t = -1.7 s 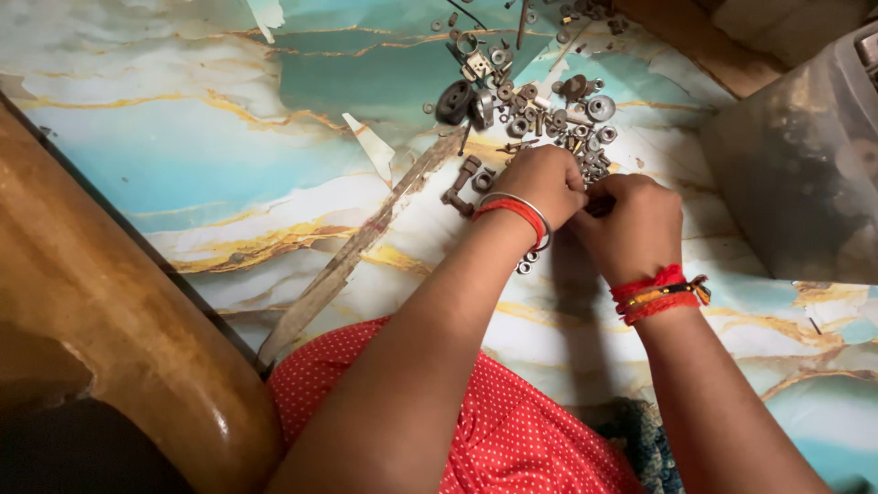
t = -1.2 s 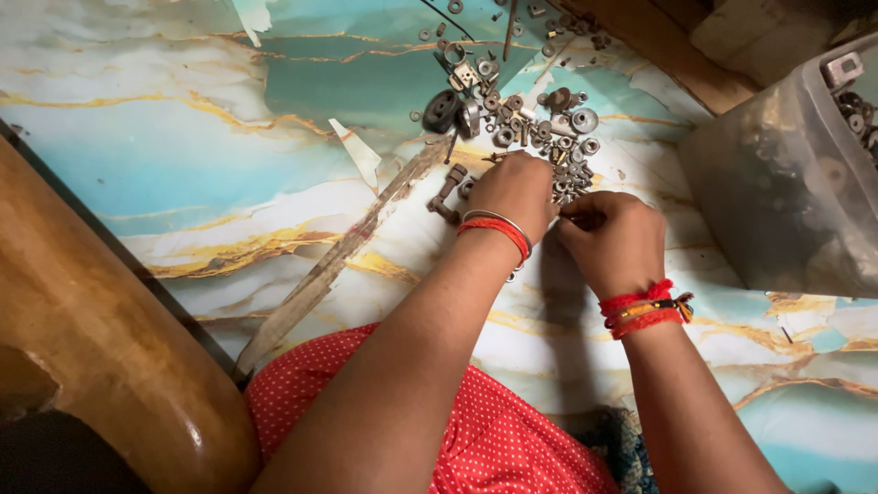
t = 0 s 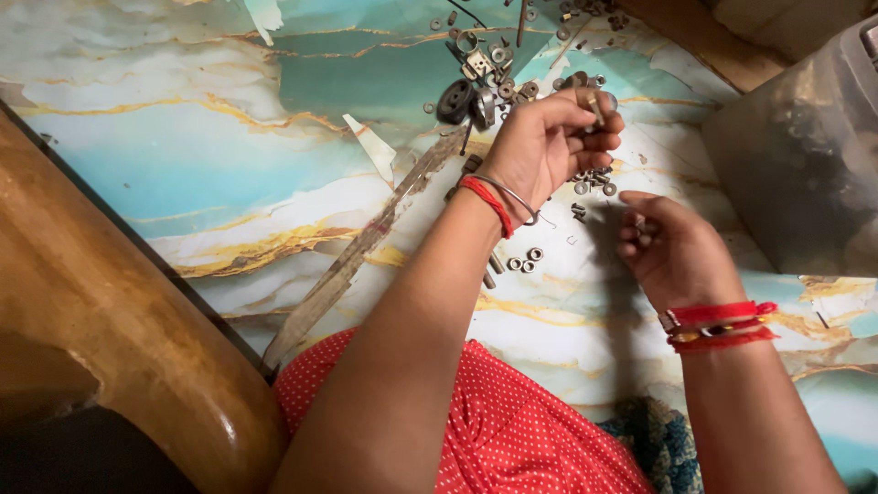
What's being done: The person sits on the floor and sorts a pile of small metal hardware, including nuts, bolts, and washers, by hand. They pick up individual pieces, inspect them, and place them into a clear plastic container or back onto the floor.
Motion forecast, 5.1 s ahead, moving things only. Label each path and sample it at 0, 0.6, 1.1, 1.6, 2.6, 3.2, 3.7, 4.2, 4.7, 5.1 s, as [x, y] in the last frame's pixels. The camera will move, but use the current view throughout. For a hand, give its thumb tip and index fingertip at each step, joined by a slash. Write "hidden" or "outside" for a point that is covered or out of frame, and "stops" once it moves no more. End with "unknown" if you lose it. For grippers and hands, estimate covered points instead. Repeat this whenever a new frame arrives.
handful of small screws: [641, 231] [631, 229] [618, 229] [604, 228] [640, 215] hidden hidden hidden hidden hidden
thin dark screw: hidden hidden hidden hidden hidden [577, 202] [577, 202] [571, 199] [547, 213] hidden
left hand: [580, 113]/[596, 116] [539, 205]/[531, 182] [534, 201]/[531, 180] [576, 177]/[561, 180] [603, 65]/[639, 108] [586, 83]/[600, 120] [559, 139]/[559, 144] [525, 169]/[526, 158] [522, 139]/[534, 132] [540, 184]/[549, 190]
right hand: [637, 202]/[623, 202] [629, 203]/[621, 209] [585, 213]/[591, 205] [642, 200]/[605, 190] [708, 172]/[649, 163] unknown

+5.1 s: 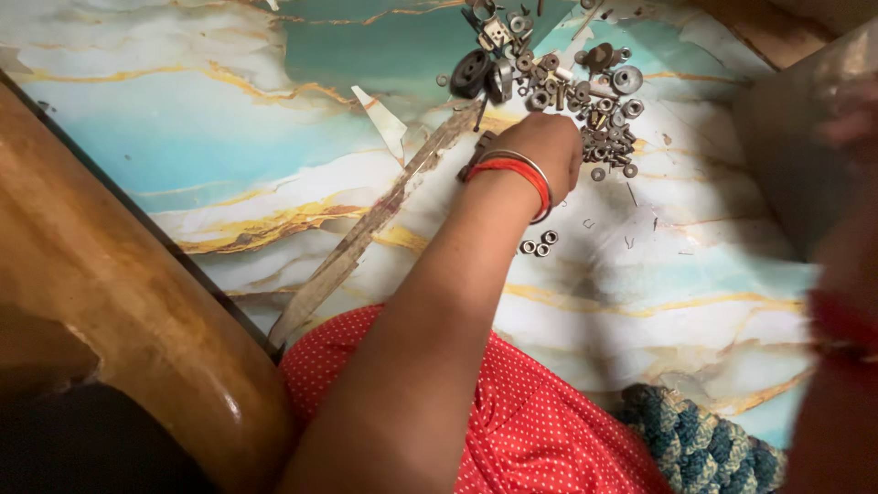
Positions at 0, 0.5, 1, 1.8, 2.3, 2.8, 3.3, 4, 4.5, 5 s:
tiny metal fastener: hidden hidden hidden [644, 184] [633, 191] [610, 196] hidden hidden outside outside
left hand: [556, 168]/[565, 175] [574, 162]/[579, 158] [586, 122]/[583, 122] [603, 173]/[614, 174] [626, 167]/[627, 163] [609, 177]/[610, 173] [601, 167]/[601, 161] [826, 132]/[840, 102] outside outside

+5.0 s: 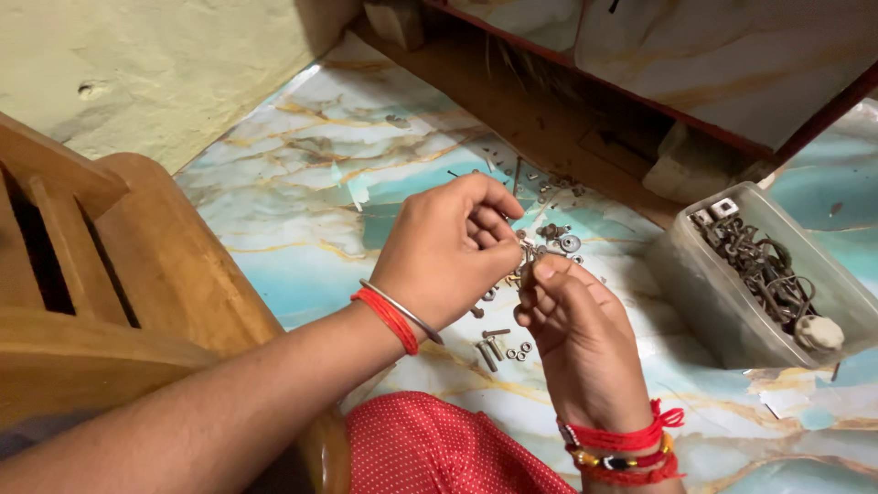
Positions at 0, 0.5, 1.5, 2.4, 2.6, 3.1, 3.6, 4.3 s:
tiny metal fastener: [530, 257] [508, 254] [524, 243] [523, 227] [519, 226] [529, 243] [546, 244] [542, 238]
left hand: [512, 243]/[513, 218] [499, 224]/[495, 216] [501, 239]/[515, 224] [510, 229]/[519, 225] [507, 225]/[516, 225] [515, 238]/[526, 241] [531, 244]/[543, 257] [529, 235]/[538, 240]
right hand: [547, 270]/[533, 276] [524, 268]/[511, 275] [558, 261]/[547, 241] [558, 225]/[547, 208] [553, 212]/[540, 197] [565, 239]/[550, 222] [592, 254]/[574, 234] [586, 249]/[575, 240]

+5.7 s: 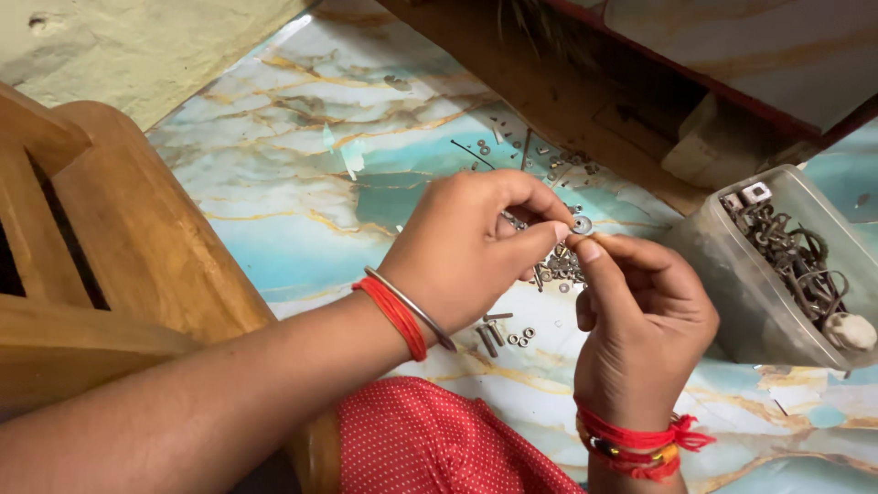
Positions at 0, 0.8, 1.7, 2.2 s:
left hand: [561, 229]/[562, 225] [545, 243]/[546, 234] [549, 213]/[555, 202] [558, 214]/[566, 199]
right hand: [594, 250]/[605, 240] [583, 254]/[587, 236] [591, 234]/[594, 214] [588, 235]/[586, 213]

